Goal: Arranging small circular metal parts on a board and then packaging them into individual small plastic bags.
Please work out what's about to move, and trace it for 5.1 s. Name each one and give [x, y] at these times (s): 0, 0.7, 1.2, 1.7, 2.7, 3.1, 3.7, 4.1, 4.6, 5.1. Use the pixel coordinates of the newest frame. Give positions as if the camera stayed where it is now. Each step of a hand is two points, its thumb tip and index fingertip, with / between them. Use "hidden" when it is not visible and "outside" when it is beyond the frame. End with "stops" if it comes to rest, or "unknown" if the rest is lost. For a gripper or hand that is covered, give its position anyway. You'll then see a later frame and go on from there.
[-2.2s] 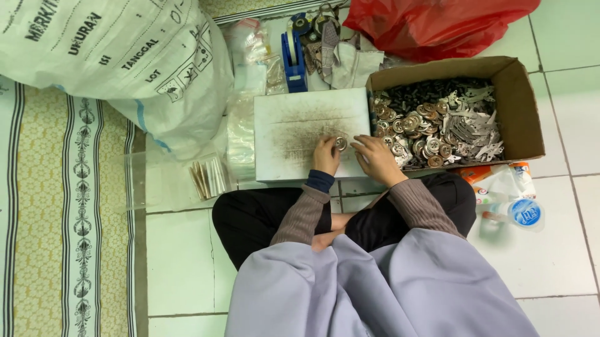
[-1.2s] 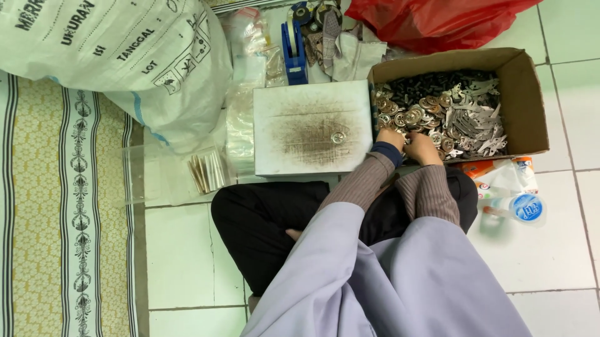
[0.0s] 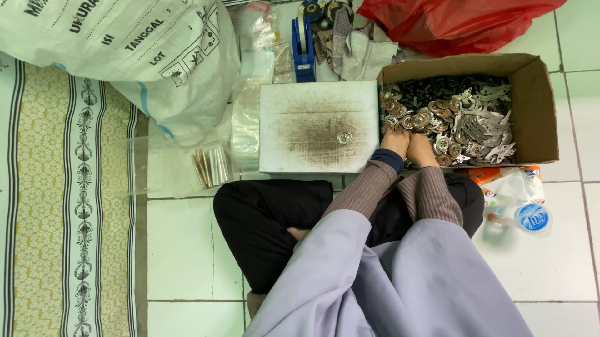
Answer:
round silver metal disc: hidden hidden hidden hidden [382, 126] [334, 155] stops
left hand: [400, 137]/[402, 136] [350, 149]/[355, 135] [344, 152]/[343, 141] [400, 140]/[401, 142] [385, 128]/[388, 118] [333, 157]/[336, 148] [334, 157]/[332, 147] [398, 141]/[399, 131] [392, 134]/[390, 137] [395, 132]/[398, 135]
right hand: [409, 136]/[410, 133] [363, 141]/[360, 142] [365, 147]/[359, 142] [408, 145]/[409, 139] [393, 128]/[390, 122] [340, 159]/[337, 149] [339, 158]/[338, 151] [423, 126]/[426, 123] [414, 120]/[417, 117] [404, 137]/[402, 125]

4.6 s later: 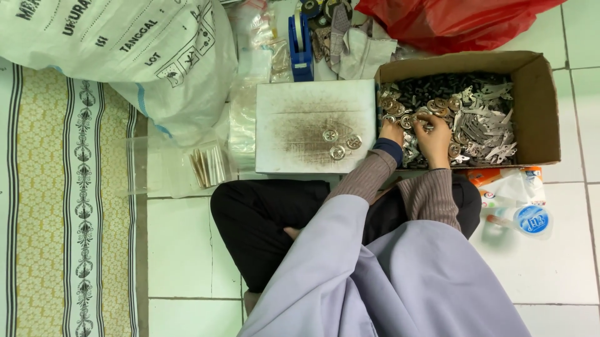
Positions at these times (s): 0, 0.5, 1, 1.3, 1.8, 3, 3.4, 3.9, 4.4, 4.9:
round silver metal disc: hidden hidden hidden hidden hidden hidden hidden [319, 167] [316, 156] [314, 145]
round copper-tinted metal disc: hidden hidden hidden [375, 132] [359, 144] [328, 167] [323, 165] [330, 167] [350, 155] [364, 144]
left hand: [394, 132]/[392, 136] [397, 131]/[400, 133] [385, 128]/[387, 121] [376, 133]/[374, 121] [356, 146]/[355, 145] [321, 166]/[327, 162] [317, 165]/[321, 160] [324, 168]/[325, 163] [304, 152]/[304, 141] [320, 156]/[311, 136]
right hand: [417, 119]/[419, 116] [406, 136]/[404, 124] [387, 136]/[388, 124] [381, 137]/[378, 131] [363, 148]/[365, 137] [360, 139]/[355, 130] [360, 141]/[353, 126] [328, 175]/[326, 161] [348, 155]/[352, 145] [364, 145]/[371, 136]

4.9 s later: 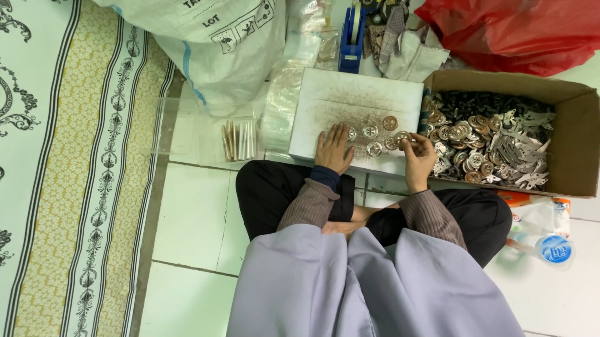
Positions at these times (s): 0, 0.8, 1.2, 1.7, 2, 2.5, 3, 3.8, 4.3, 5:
round copper-tinted metal disc: [403, 139] [399, 132] [362, 116] [354, 117] stops
round bronze-tinted metal disc: hidden hidden hidden hidden hidden hidden hidden [360, 117] [371, 114] [360, 111]
left hand: [354, 145]/[348, 125] [355, 146]/[352, 133] [357, 146]/[351, 131] [357, 145]/[352, 132] [394, 131]/[394, 118] [428, 131]/[425, 131] [446, 122]/[453, 113] [363, 118]/[358, 112] [388, 106]/[380, 100] [436, 131]/[437, 120]
right hand: [403, 140]/[411, 133] [402, 131]/[406, 123] [365, 114]/[365, 107] [378, 112]/[381, 109] [454, 131]/[459, 125] [446, 138]/[450, 117] [451, 124]/[452, 119] [370, 124]/[371, 118] [417, 112]/[418, 109] [446, 132]/[459, 122]

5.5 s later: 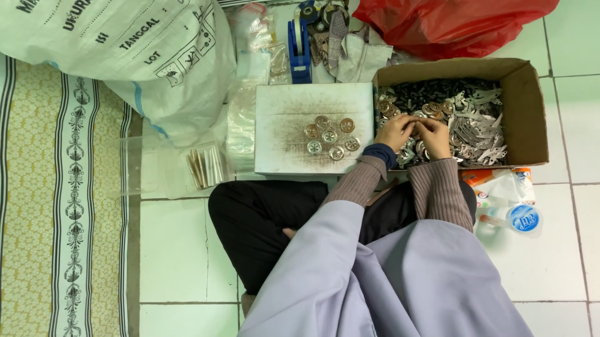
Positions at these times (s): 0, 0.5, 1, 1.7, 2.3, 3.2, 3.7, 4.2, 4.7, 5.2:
round bronze-tinted metal disc: [414, 119] [351, 150] [321, 164] [322, 159] stops
round silver metal disc: hidden hidden hidden hidden hidden hidden hidden [414, 120] [351, 143] [300, 146]
left hand: [411, 122]/[415, 118] [348, 152]/[347, 147] [318, 162]/[317, 156] [417, 138]/[421, 130] [397, 142]/[391, 142] [396, 134]/[393, 137] [400, 129]/[402, 130] [411, 127]/[418, 114] [348, 149]/[347, 140] [301, 149]/[300, 140]
right hand: [416, 123]/[412, 119] [357, 156]/[355, 150] [339, 170]/[333, 160] [427, 129]/[426, 126] [408, 136]/[410, 130] [405, 139]/[405, 126] [412, 133]/[412, 126] [419, 122]/[422, 117] [354, 148]/[355, 141] [307, 155]/[303, 145]

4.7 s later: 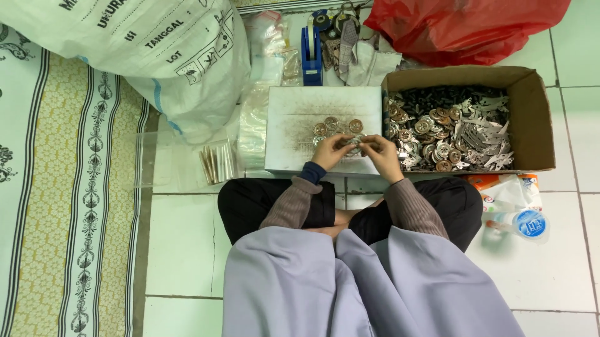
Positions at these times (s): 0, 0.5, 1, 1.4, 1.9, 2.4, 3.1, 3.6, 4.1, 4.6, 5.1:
round silver metal disc: [356, 140] [307, 143] [306, 144] [306, 144] [306, 144] [306, 144] [306, 144] [306, 144] [308, 145] [303, 141] [303, 141]
round silver metal disc: hidden hidden hidden hidden hidden hidden [347, 152] [334, 160] [336, 159] stops
left hand: [354, 146]/[353, 137] [308, 145]/[307, 136] [409, 129]/[411, 116] [405, 135]/[405, 133] [398, 131]/[397, 129] [405, 124]/[406, 124] [345, 151]/[342, 147] [332, 158]/[329, 152] [320, 154]/[318, 146] [329, 160]/[326, 151] [328, 160]/[326, 152]
right hand: [360, 145]/[360, 138] [313, 151]/[310, 141] [421, 122]/[422, 116] [401, 140]/[408, 127] [407, 137]/[407, 127] [412, 123]/[409, 117] [351, 158]/[352, 145] [338, 166]/[336, 156] [339, 165]/[338, 153] [345, 156]/[350, 140] [351, 150]/[360, 134]

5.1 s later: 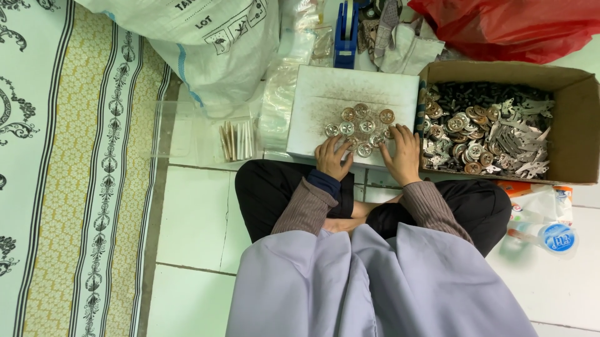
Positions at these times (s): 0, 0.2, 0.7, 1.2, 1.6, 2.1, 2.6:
left hand: [353, 151]/[352, 142] [351, 148]/[350, 140] [363, 154]/[363, 148] [363, 155]/[360, 148] [354, 145]/[351, 136] [347, 137]/[350, 130] [363, 118]/[365, 111]
right hand: [378, 143]/[390, 127] [375, 145]/[387, 130] [374, 148]/[375, 139] [375, 148]/[377, 140] [373, 148]/[378, 134] [363, 141]/[362, 129] [383, 118]/[383, 109]

